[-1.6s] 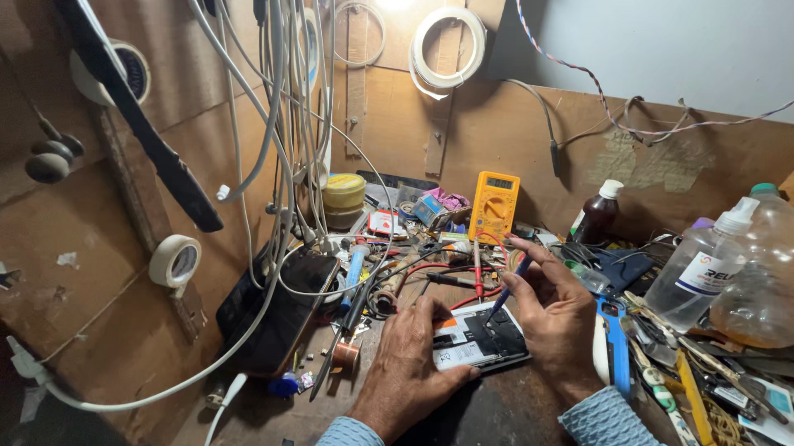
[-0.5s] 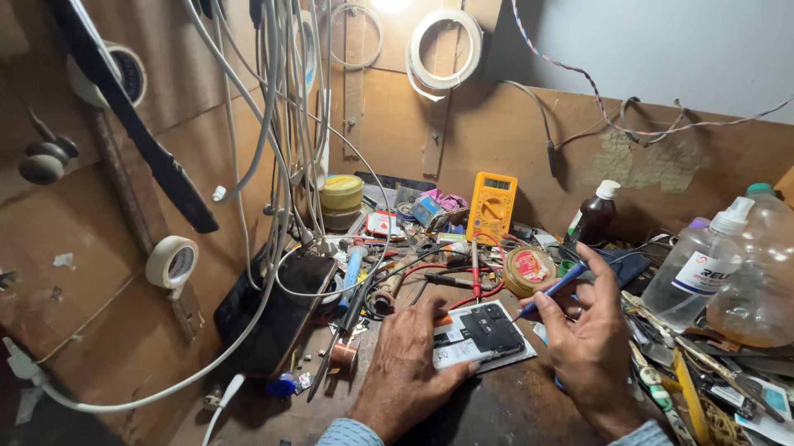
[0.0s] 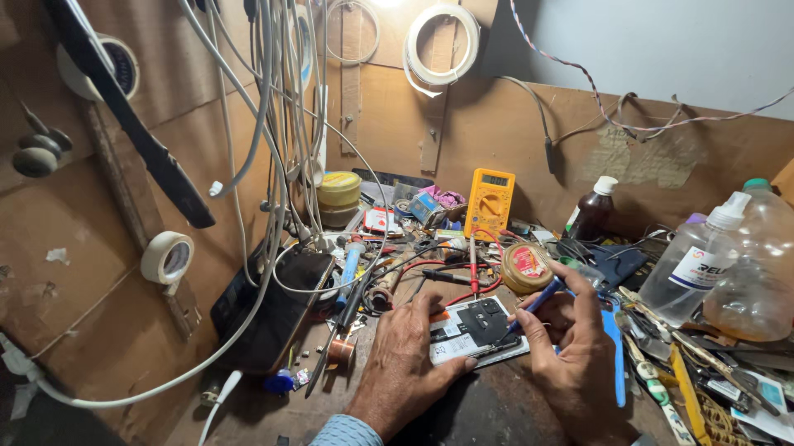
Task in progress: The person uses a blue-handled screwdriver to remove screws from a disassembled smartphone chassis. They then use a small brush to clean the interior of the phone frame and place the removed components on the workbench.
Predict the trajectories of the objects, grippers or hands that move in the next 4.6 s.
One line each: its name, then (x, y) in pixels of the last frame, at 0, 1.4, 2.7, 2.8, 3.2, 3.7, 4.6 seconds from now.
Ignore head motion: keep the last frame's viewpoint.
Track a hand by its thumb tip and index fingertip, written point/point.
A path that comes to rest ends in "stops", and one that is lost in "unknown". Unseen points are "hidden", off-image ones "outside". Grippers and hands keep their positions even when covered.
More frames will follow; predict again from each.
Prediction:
blue-handled screwdriver: (532, 306) (519, 304) (551, 308) (551, 309) (543, 304) stops
right hand: (519, 316)/(548, 263) (521, 301)/(530, 252) (545, 310)/(572, 267) (544, 310)/(570, 265) (533, 307)/(554, 262) (523, 313)/(546, 263) (536, 311)/(554, 263)

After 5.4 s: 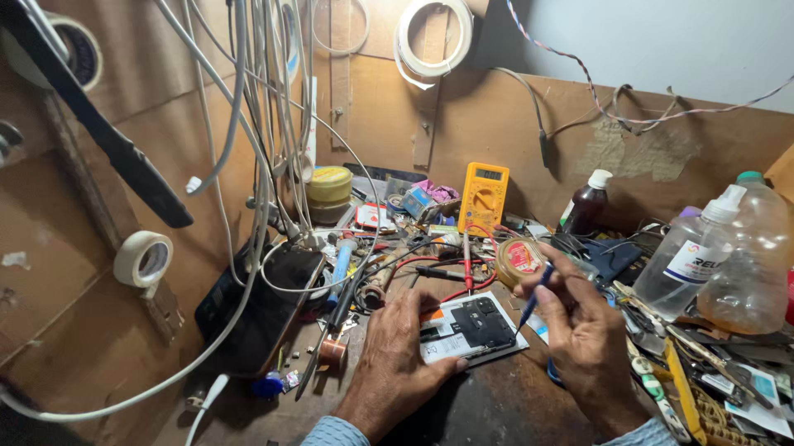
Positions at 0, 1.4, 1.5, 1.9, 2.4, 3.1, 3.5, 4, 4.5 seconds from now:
blue-handled screwdriver: (532, 299) (537, 295) (537, 296) (528, 293) (527, 281) (508, 282) (538, 280) (532, 285) (529, 285)
right hand: (537, 294)/(542, 251) (529, 297)/(553, 251) (524, 297)/(551, 252) (517, 303)/(538, 249) (518, 287)/(540, 237) (498, 291)/(517, 239) (534, 278)/(566, 238) (526, 286)/(552, 245) (518, 286)/(545, 246)

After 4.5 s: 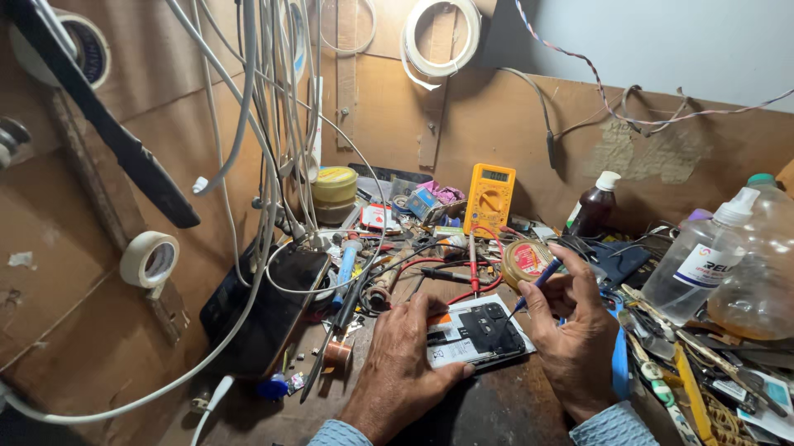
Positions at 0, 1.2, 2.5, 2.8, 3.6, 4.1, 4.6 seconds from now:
right hand: (525, 289)/(553, 248) (524, 287)/(554, 251) (509, 294)/(541, 241) (517, 302)/(546, 247) (531, 278)/(540, 238) (523, 274)/(536, 243) (534, 274)/(541, 234)

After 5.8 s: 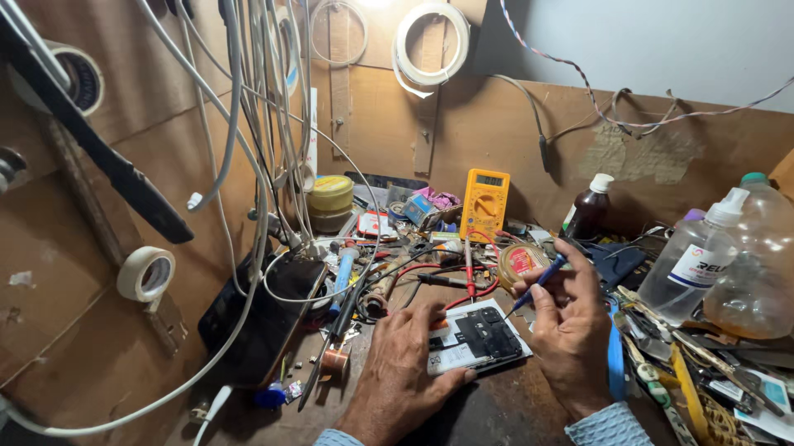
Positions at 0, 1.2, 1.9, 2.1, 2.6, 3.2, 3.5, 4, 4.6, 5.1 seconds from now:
blue-handled screwdriver: (536, 286) (529, 284) (516, 285) (517, 284) (518, 285) (514, 281) (518, 284) (518, 283) (520, 282) (515, 275)
right hand: (535, 285)/(556, 242) (526, 285)/(551, 245) (507, 294)/(531, 240) (506, 290)/(530, 239) (502, 290)/(527, 241) (495, 292)/(518, 244) (505, 294)/(528, 243) (500, 292)/(524, 242) (505, 291)/(531, 241) (509, 278)/(528, 232)

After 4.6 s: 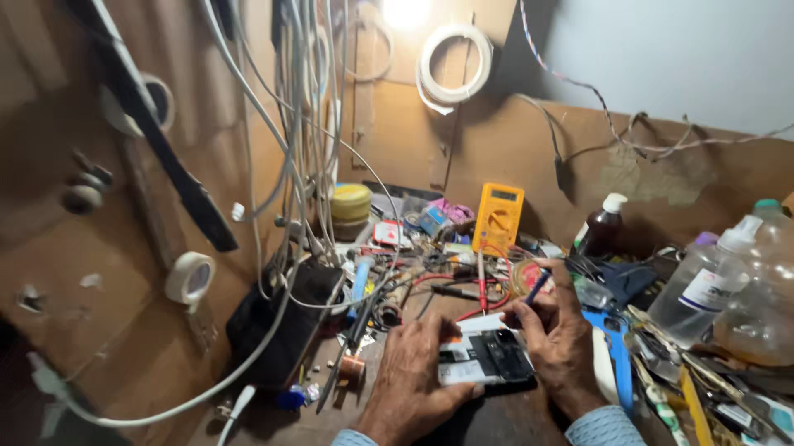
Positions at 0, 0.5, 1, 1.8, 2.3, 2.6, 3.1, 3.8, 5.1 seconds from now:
right hand: (516, 304)/(544, 256) (520, 292)/(541, 247) (508, 298)/(539, 251) (506, 301)/(533, 253) (510, 296)/(533, 251) (511, 300)/(537, 249) (520, 278)/(531, 250) (524, 273)/(532, 243) (521, 278)/(535, 241)

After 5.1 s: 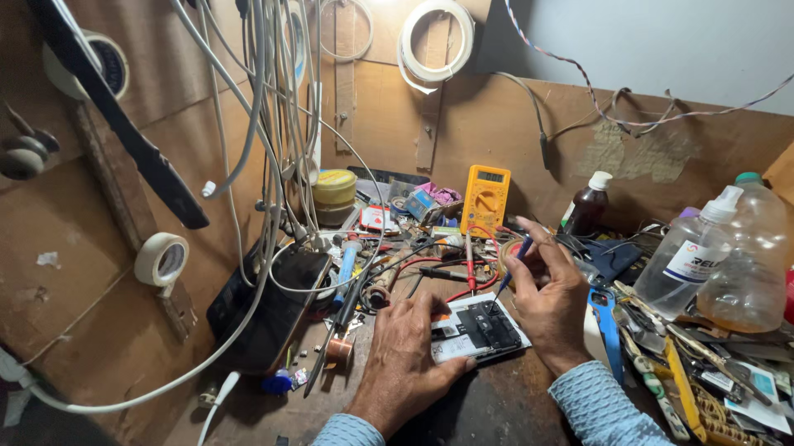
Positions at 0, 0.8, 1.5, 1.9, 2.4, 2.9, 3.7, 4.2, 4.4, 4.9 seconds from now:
blue-handled screwdriver: (512, 268) (545, 268) (536, 365) (517, 356) hidden hidden hidden hidden hidden hidden
left hand: (466, 366)/(441, 312) (467, 365)/(442, 311) (466, 362)/(440, 302) (465, 363)/(439, 302) (464, 361)/(441, 303) (468, 362)/(442, 303) (469, 362)/(443, 306) (470, 364)/(441, 308) (471, 363)/(442, 308) (472, 363)/(456, 291)
right hand: (509, 259)/(522, 221) (538, 266)/(571, 225) (523, 373)/(524, 341) (521, 367)/(519, 337) (477, 345)/(486, 322) (488, 334)/(494, 327) (493, 332)/(500, 329) (496, 329)/(503, 323) (496, 328)/(503, 323) (492, 340)/(498, 330)

